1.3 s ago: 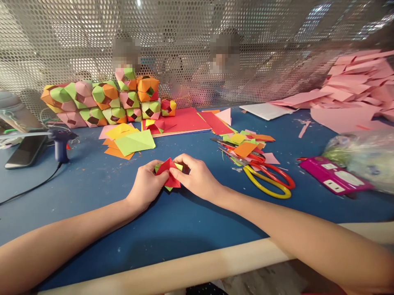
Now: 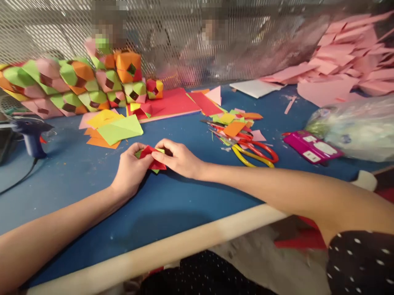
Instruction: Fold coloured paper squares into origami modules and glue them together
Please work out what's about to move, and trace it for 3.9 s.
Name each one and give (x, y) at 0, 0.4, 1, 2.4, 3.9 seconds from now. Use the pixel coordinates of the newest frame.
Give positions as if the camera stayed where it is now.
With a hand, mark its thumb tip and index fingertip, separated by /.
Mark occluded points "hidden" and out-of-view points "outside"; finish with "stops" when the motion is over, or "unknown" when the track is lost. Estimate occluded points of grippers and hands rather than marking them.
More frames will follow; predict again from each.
red and green origami module: (153, 158) (155, 155) (162, 156) (141, 160) (140, 155)
left hand: (155, 156)/(151, 154) (156, 156)/(155, 149) (163, 157)/(165, 150) (141, 158)/(138, 155) (138, 154)/(137, 152)
right hand: (153, 154)/(157, 156) (216, 251)/(198, 229) (221, 246)/(198, 258) (136, 226)/(122, 220) (146, 149)/(153, 154)

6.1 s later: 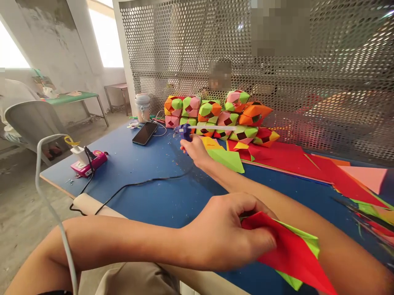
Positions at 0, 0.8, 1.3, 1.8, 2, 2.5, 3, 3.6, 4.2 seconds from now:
red and green origami module: (288, 252) (239, 177) (237, 181) stops
blue hot glue gun: (186, 132) (306, 188) (284, 195) (278, 195) (281, 195) (278, 195) stops
left hand: (268, 240)/(274, 234) (242, 179)/(243, 176) (238, 181)/(241, 181) (238, 183)/(242, 183) (238, 183)/(243, 183) (239, 184)/(243, 185) stops
right hand: (180, 140)/(180, 141) (289, 195)/(280, 198) (273, 202)/(278, 199) (273, 200)/(275, 199) (275, 201)/(277, 198) (274, 203)/(277, 203) stops

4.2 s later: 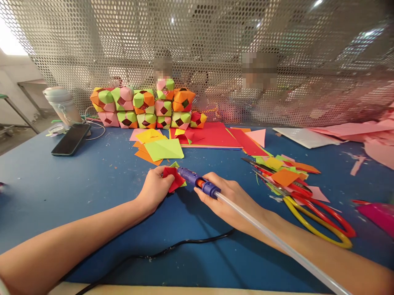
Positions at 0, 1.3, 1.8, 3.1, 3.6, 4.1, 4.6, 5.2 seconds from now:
red and green origami module: (174, 178) (175, 178) (175, 180) (176, 179) (169, 174) (177, 184) (191, 204) (193, 203)
blue hot glue gun: (199, 182) (203, 182) (198, 185) (201, 181) (211, 165) (212, 167) (214, 165) (214, 165)
left hand: (174, 179)/(178, 180) (173, 179)/(178, 180) (175, 179)/(178, 180) (175, 180)/(178, 180) (171, 175)/(175, 175) (182, 185)/(182, 181) (194, 200)/(191, 200) (191, 191)/(192, 196)
right hand: (200, 190)/(202, 189) (200, 190)/(204, 189) (200, 192)/(202, 191) (202, 189)/(205, 188) (207, 172)/(207, 173) (217, 191)/(244, 204) (198, 194)/(201, 197) (199, 194)/(198, 191)

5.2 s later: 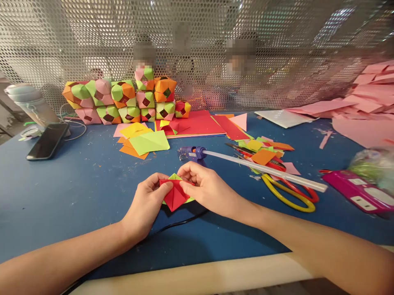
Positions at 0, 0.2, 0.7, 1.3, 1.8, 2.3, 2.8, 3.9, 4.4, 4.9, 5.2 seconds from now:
red and green origami module: (175, 193) (176, 194) (177, 196) (177, 194) (175, 181) (174, 190) (176, 192) (182, 194) (180, 193) (176, 189) (172, 186)
left hand: (172, 182)/(174, 186) (172, 181)/(174, 187) (175, 184)/(178, 187) (175, 180)/(176, 185) (169, 181)/(166, 182) (173, 181)/(174, 186) (174, 185)/(177, 190) (180, 183)/(186, 176) (177, 181)/(183, 174) (177, 181)/(180, 179) (172, 179)/(174, 182)
right hand: (181, 184)/(180, 180) (183, 184)/(178, 186) (180, 184)/(182, 185) (180, 178)/(182, 179) (182, 182)/(180, 167) (181, 182)/(175, 169) (179, 184)/(179, 190) (184, 176)/(178, 183) (181, 178)/(177, 179) (179, 181)/(181, 189) (180, 178)/(177, 180)

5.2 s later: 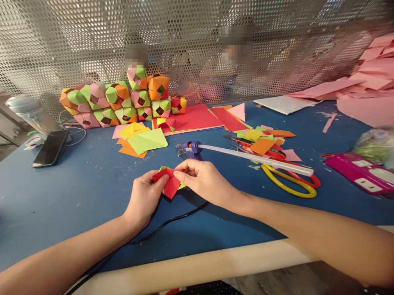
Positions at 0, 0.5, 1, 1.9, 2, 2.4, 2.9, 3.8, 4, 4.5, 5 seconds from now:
red and green origami module: (170, 182) (168, 179) (174, 187) (177, 188) (177, 188) (177, 186) (177, 189) (176, 184) (175, 182) (162, 176) (160, 173)
left hand: (169, 175)/(172, 178) (169, 176)/(169, 176) (173, 181)/(171, 185) (175, 178)/(178, 173) (172, 176)/(179, 173) (165, 173)/(171, 164) (167, 174)/(172, 172) (167, 173)/(170, 175) (174, 177)/(172, 173) (164, 171)/(163, 168) (162, 170)/(160, 168)
right hand: (176, 174)/(175, 176) (178, 168)/(180, 181) (173, 179)/(173, 174) (178, 174)/(174, 179) (178, 174)/(175, 180) (178, 172)/(176, 176) (179, 175)/(177, 182) (177, 177)/(177, 178) (178, 176)/(178, 179) (186, 176)/(191, 183) (189, 160)/(194, 161)

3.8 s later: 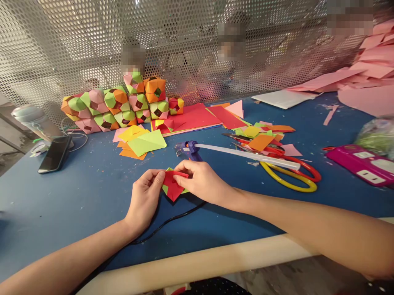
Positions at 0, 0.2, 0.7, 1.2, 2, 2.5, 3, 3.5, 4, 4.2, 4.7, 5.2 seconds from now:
red and green origami module: (174, 184) (174, 182) (161, 176) (160, 174) stops
blue hot glue gun: (188, 149) (188, 149) (188, 149) (190, 150) (189, 159) (181, 168) (182, 167) (182, 168) (182, 167) (180, 168) (184, 166) (186, 161)
left hand: (165, 174)/(169, 176) (172, 177)/(170, 173) (163, 172)/(162, 169) (161, 171)/(159, 169) (157, 174)/(158, 173) (156, 175)/(156, 176) (156, 176)/(158, 177) (156, 175)/(157, 177) (156, 175)/(158, 177) (156, 175)/(157, 178) (157, 175)/(160, 174) (157, 174)/(159, 173)
right hand: (175, 177)/(175, 178) (176, 176)/(177, 179) (184, 176)/(189, 182) (188, 160)/(192, 160) (183, 171)/(193, 176) (177, 176)/(186, 179) (178, 176)/(190, 179) (178, 177)/(189, 180) (177, 176)/(188, 180) (177, 176)/(187, 180) (179, 175)/(188, 180) (180, 172)/(185, 176)

